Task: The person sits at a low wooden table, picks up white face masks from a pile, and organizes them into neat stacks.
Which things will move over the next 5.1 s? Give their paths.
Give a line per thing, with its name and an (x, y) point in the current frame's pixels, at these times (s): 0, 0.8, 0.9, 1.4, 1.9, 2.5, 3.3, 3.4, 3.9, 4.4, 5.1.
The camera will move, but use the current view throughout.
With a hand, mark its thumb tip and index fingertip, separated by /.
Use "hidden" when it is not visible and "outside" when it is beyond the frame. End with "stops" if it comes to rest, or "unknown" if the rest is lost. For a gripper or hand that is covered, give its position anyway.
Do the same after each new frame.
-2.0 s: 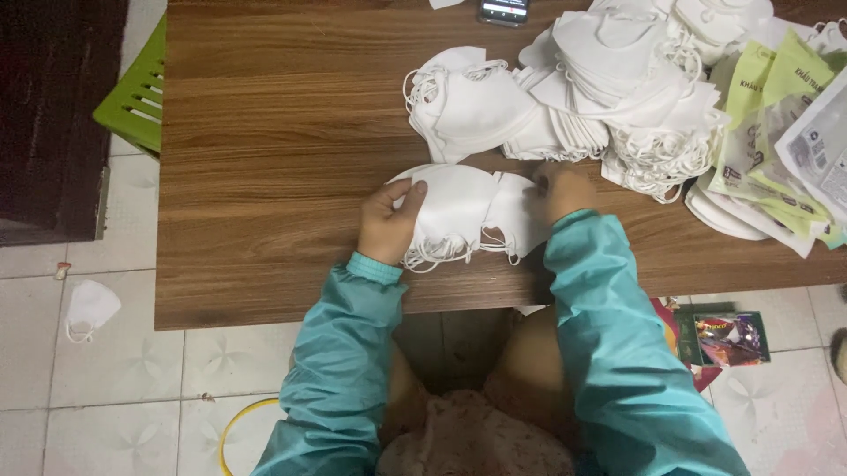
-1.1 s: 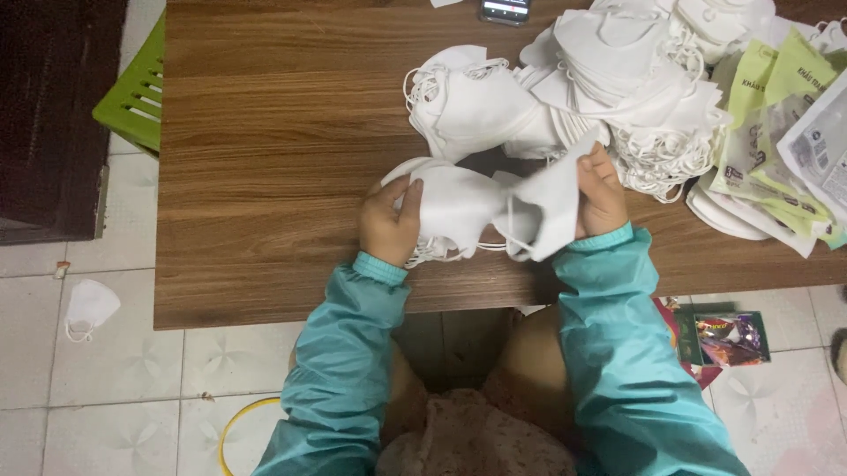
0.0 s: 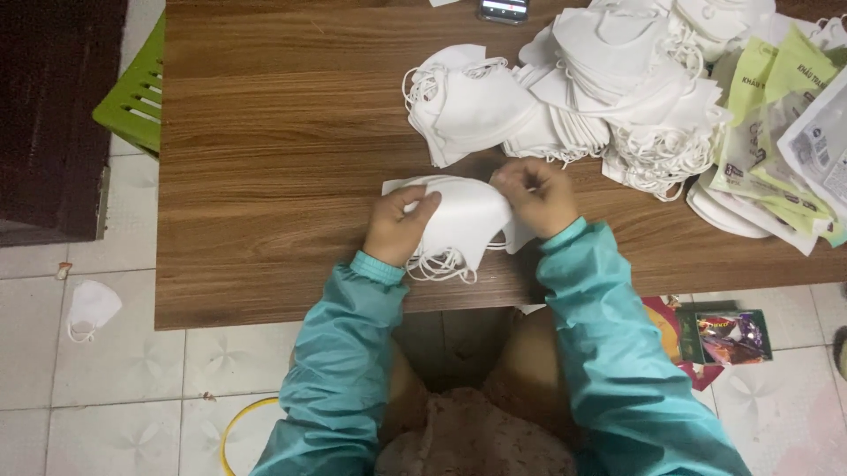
stack of white face masks: (454, 222) (445, 213) (443, 210) (448, 216) (453, 209) (396, 161) (406, 179) (414, 184) (430, 198) stops
small stack of white face masks: hidden hidden hidden hidden hidden (418, 221) (474, 200) (482, 200) (518, 199) stops
white face mask: (516, 227) (517, 191) (521, 179) (475, 213) hidden hidden hidden hidden hidden hidden hidden
left hand: (434, 195)/(437, 196) (427, 186)/(419, 181) (421, 182)/(417, 174) (427, 182)/(434, 183) (434, 192)/(420, 152) (364, 165)/(358, 143) (380, 165)/(379, 150) (390, 167)/(389, 154) (412, 177)/(413, 165) stops
right hand: (498, 178)/(500, 175) (539, 175)/(541, 169) (545, 163)/(551, 157) (493, 190)/(497, 179) (471, 190)/(494, 147) (470, 176)/(471, 172) (503, 203)/(508, 195) (519, 194)/(519, 178) (519, 202)/(534, 164) (518, 200)/(530, 172) (530, 168)/(532, 160)

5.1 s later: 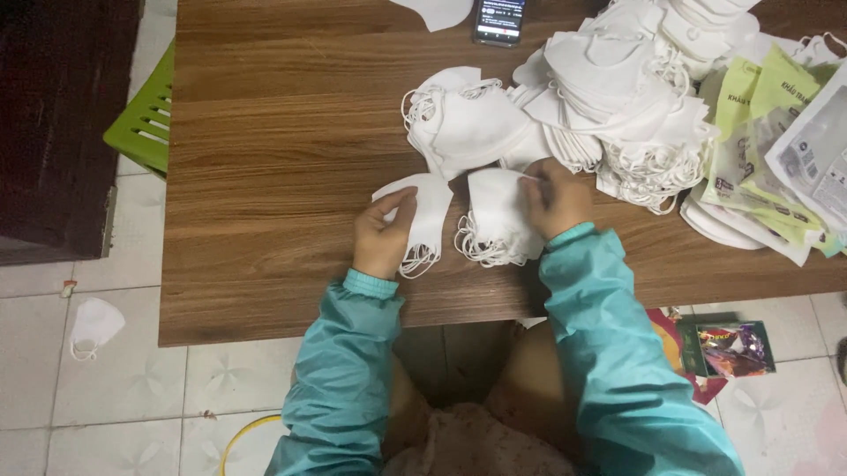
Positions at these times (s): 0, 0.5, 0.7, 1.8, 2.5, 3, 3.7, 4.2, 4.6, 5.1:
stack of white face masks: (423, 217) (434, 221) (439, 226) (418, 217) (445, 224) (433, 218) stops
white face mask: (500, 204) (468, 236) (465, 237) hidden hidden hidden hidden hidden hidden hidden
white face mask: hidden hidden hidden (479, 223) (452, 221) hidden hidden hidden hidden hidden
left hand: (413, 200)/(415, 191) (442, 207)/(436, 201) (436, 209)/(438, 206) (395, 192)/(406, 193) (419, 201)/(421, 199) (403, 194)/(408, 192) stops
right hand: (526, 187)/(527, 179) (484, 208)/(487, 201) (480, 210)/(482, 201) (515, 204)/(514, 193) (474, 209)/(475, 199) (503, 213)/(515, 180) (503, 221)/(524, 189) (504, 221)/(522, 199) (504, 221)/(523, 195) (512, 212)/(522, 188)

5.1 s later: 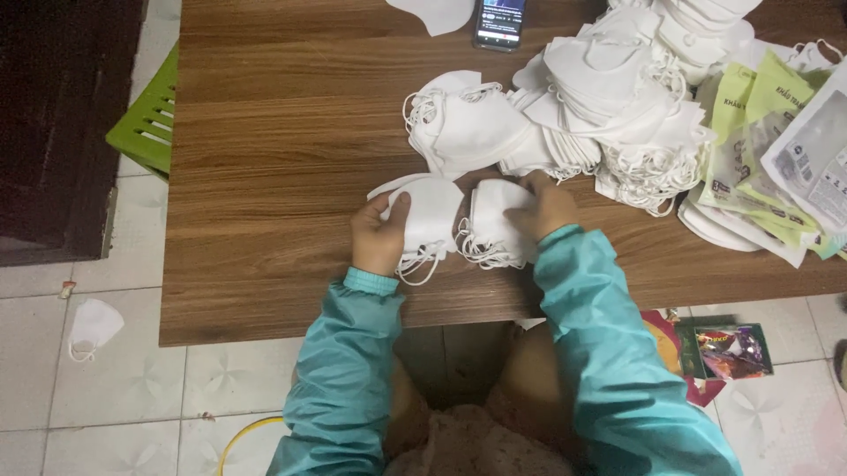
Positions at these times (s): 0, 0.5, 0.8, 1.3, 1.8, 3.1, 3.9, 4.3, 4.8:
stack of white face masks: (427, 218) (433, 229) (446, 237) (438, 230) (441, 229) (447, 242) (443, 229) stops
white face mask: (499, 212) (477, 235) (465, 241) hidden hidden hidden hidden hidden hidden
left hand: (401, 196)/(408, 194) (419, 205)/(425, 203) (428, 209)/(436, 209) (421, 205)/(422, 204) (416, 203)/(421, 201) (427, 207)/(432, 209) (418, 205)/(422, 203) stops
right hand: (511, 214)/(522, 190) (488, 216)/(491, 211) (471, 225)/(475, 219) (493, 214)/(497, 197) (504, 223)/(516, 197) (476, 228)/(479, 221) (508, 224)/(518, 194) (511, 220)/(517, 200) (500, 221)/(504, 209)

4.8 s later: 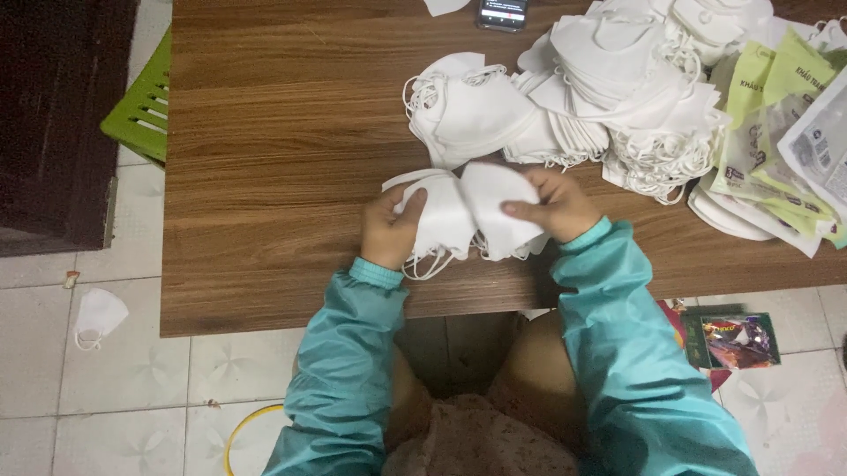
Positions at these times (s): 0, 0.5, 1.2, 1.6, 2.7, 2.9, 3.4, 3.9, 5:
stack of white face masks: (437, 216) (436, 223) (445, 223) (453, 229) (446, 220) (445, 219) (442, 217) (435, 213) (446, 226)
white face mask: (499, 208) (492, 230) (471, 219) (467, 227) hidden hidden hidden hidden hidden
white face mask: hidden hidden hidden hidden hidden hidden (511, 205) (493, 222) hidden
right hand: (502, 207)/(506, 195) (500, 230)/(496, 213) (479, 211)/(488, 200) (478, 219)/(483, 206) (506, 214)/(521, 173) (509, 214)/(529, 165) (519, 192)/(526, 176) (497, 195)/(502, 188) (489, 199)/(495, 189)

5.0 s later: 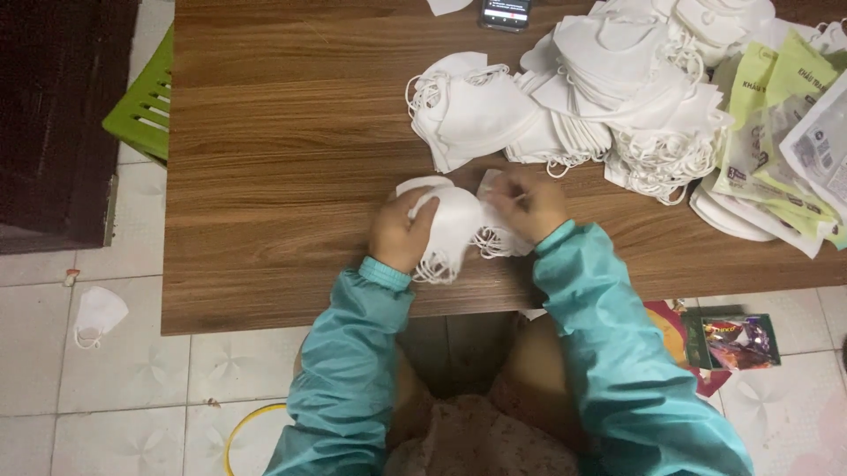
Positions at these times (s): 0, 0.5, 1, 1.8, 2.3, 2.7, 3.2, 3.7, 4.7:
stack of white face masks: (447, 225) (446, 217) (442, 216) (441, 213) (436, 211) (437, 225) (457, 240) (441, 212) (434, 210)
white face mask: hidden hidden hidden (509, 207) (515, 198) (484, 229) (469, 238) hidden hidden
left hand: (434, 199)/(431, 190) (427, 194)/(427, 184) (426, 191)/(426, 183) (422, 189)/(422, 181) (419, 188)/(418, 177) (430, 196)/(430, 188) (452, 204)/(449, 202) (419, 188)/(417, 177) (419, 188)/(415, 176)
right hand: (491, 197)/(497, 188) (505, 214)/(517, 168) (520, 195)/(518, 187) (523, 209)/(528, 177) (534, 173)/(536, 166) (492, 200)/(499, 188) (472, 212)/(476, 202) (504, 211)/(515, 173) (528, 173)/(528, 165)

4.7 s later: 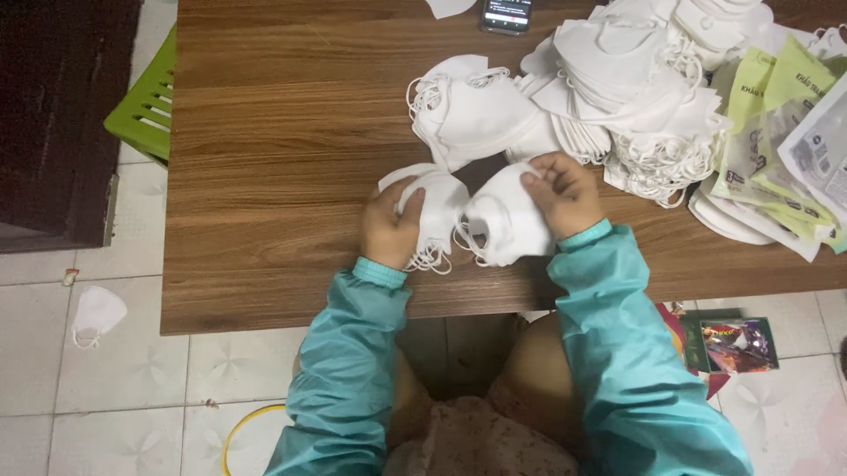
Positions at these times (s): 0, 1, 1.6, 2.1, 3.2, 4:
stack of white face masks: (435, 212) (455, 232) (445, 211) (460, 218) (390, 165) (414, 181)
small stack of white face masks: (506, 225) (506, 225) (503, 227) (547, 205) (565, 203) (565, 203)
thin stack of white face masks: hidden hidden hidden hidden (447, 209) (509, 205)
white face mask: (508, 213) (469, 225) hidden hidden hidden hidden
left hand: (420, 189)/(417, 178) (441, 205)/(438, 196) (412, 186)/(412, 179) (428, 191)/(427, 186) (341, 171)/(336, 160) (369, 173)/(363, 154)
right hand: (529, 175)/(529, 167) (486, 194)/(486, 190) (495, 223)/(493, 200) (567, 203)/(563, 191) (459, 212)/(467, 183) (534, 212)/(542, 180)

